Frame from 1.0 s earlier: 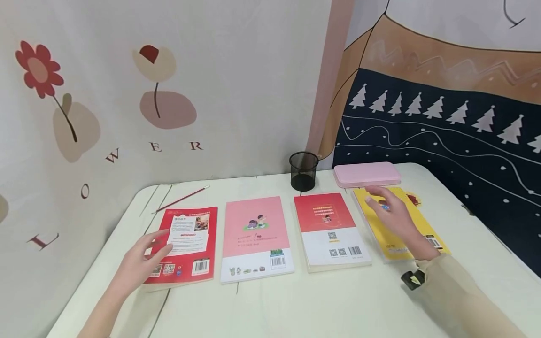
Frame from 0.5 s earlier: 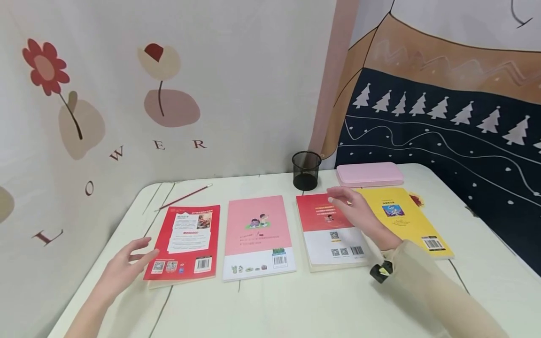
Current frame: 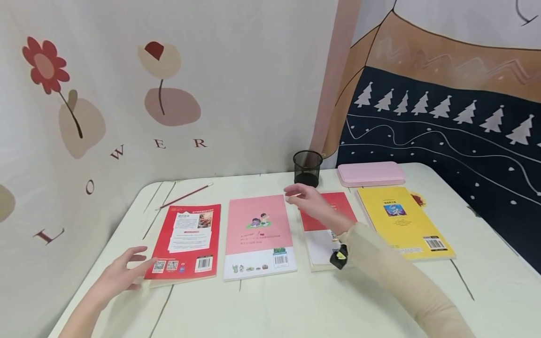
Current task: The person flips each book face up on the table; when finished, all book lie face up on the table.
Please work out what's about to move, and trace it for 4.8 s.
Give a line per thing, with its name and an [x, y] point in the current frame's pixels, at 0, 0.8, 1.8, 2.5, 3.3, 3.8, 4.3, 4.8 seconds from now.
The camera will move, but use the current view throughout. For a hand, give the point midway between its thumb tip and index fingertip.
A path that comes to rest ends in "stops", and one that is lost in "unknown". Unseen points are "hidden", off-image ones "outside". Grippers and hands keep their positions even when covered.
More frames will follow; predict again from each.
red storybook with colorful illustrated cover: [188, 242] [188, 242] [188, 242] [188, 244] [187, 240] [191, 240] [192, 233] [195, 230]
left hand: [143, 256] [142, 266] [145, 274] [146, 276] [145, 274] [145, 270] [144, 263] [150, 265]
right hand: [278, 196] [219, 206] [208, 209] [208, 204] [208, 203] [216, 202] [221, 192] [223, 189]

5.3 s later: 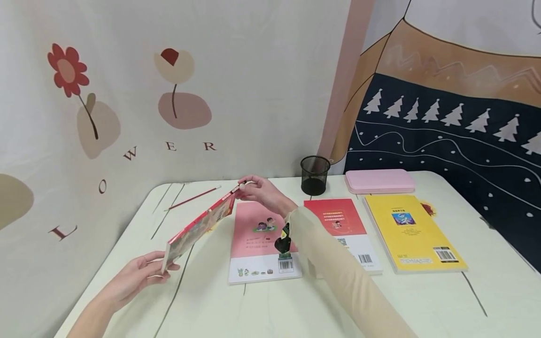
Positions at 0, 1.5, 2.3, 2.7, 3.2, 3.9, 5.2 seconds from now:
red storybook with colorful illustrated cover: [201, 228] [201, 221] [194, 214] [199, 217] [203, 236] [201, 242] [184, 248]
left hand: [160, 263] [159, 259] [158, 255] [162, 252] [146, 244] [148, 263] [134, 285]
right hand: [231, 187] [235, 185] [235, 213] [238, 212] [239, 215] [235, 210] [206, 216]

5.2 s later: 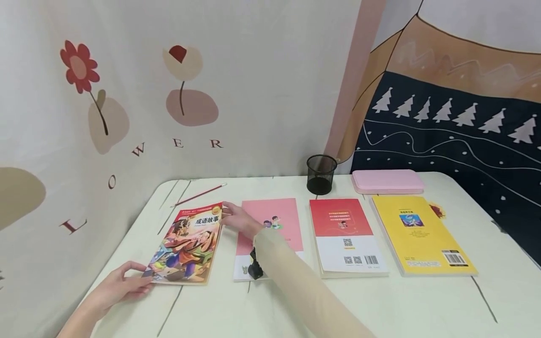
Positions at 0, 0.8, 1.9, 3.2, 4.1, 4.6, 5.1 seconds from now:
left hand: [141, 279] [163, 248] [229, 259] [231, 266] [229, 266] [228, 259] [230, 266]
right hand: [212, 213] [234, 203] [284, 195] [284, 202] [285, 196] [285, 192] [288, 190]

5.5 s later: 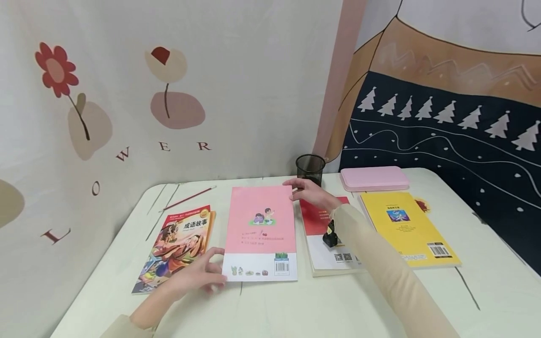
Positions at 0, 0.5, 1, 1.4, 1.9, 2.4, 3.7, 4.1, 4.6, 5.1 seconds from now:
pink book with cartoon children: [261, 232] [261, 229] [263, 222] [268, 222] [272, 222] [262, 222] [252, 227] [253, 230] [252, 239] [251, 247]
left hand: [220, 267] [217, 259] [214, 249] [219, 253] [226, 263] [230, 276] [241, 278] [241, 279] [245, 289] [248, 296]
right hand: [279, 191] [282, 191] [286, 185] [289, 179] [286, 170] [280, 168] [263, 165] [257, 172] [248, 186] [243, 200]

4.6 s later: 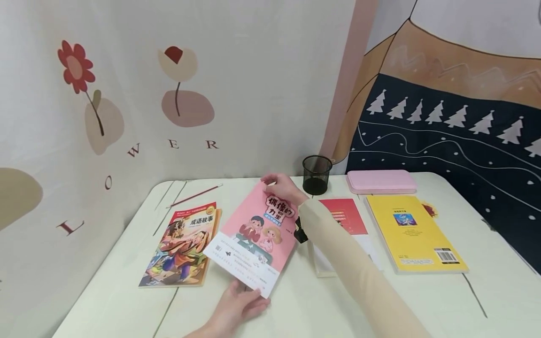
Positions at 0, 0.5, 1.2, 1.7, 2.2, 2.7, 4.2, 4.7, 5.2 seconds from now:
pink book with cartoon children: [258, 238] [256, 245] [260, 249] [264, 250] [264, 250] [263, 250] [263, 251] [262, 250] [259, 244]
left hand: [250, 286] [253, 293] [257, 305] [251, 285] [229, 255] [223, 265] [218, 282] [219, 282] [216, 276]
right hand: [255, 185] [250, 199] [251, 202] [267, 203] [287, 211] [292, 217] [285, 213] [282, 211] [277, 207]

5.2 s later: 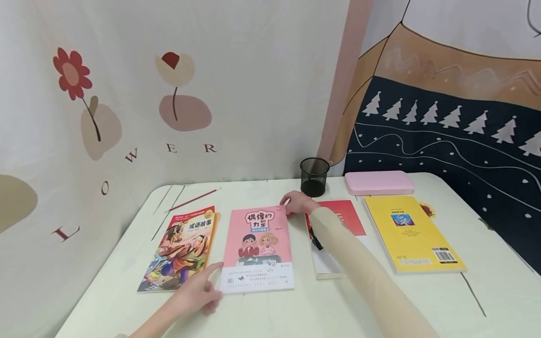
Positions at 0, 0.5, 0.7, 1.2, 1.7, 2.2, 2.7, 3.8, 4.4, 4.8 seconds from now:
left hand: [215, 280] [213, 277] [214, 278] [229, 263] [257, 262] [283, 259] [300, 258] [309, 257] stops
right hand: [276, 210] [275, 209] [275, 208] [285, 203] [308, 203] [329, 198] [342, 199] [343, 205] [345, 205] [348, 200]

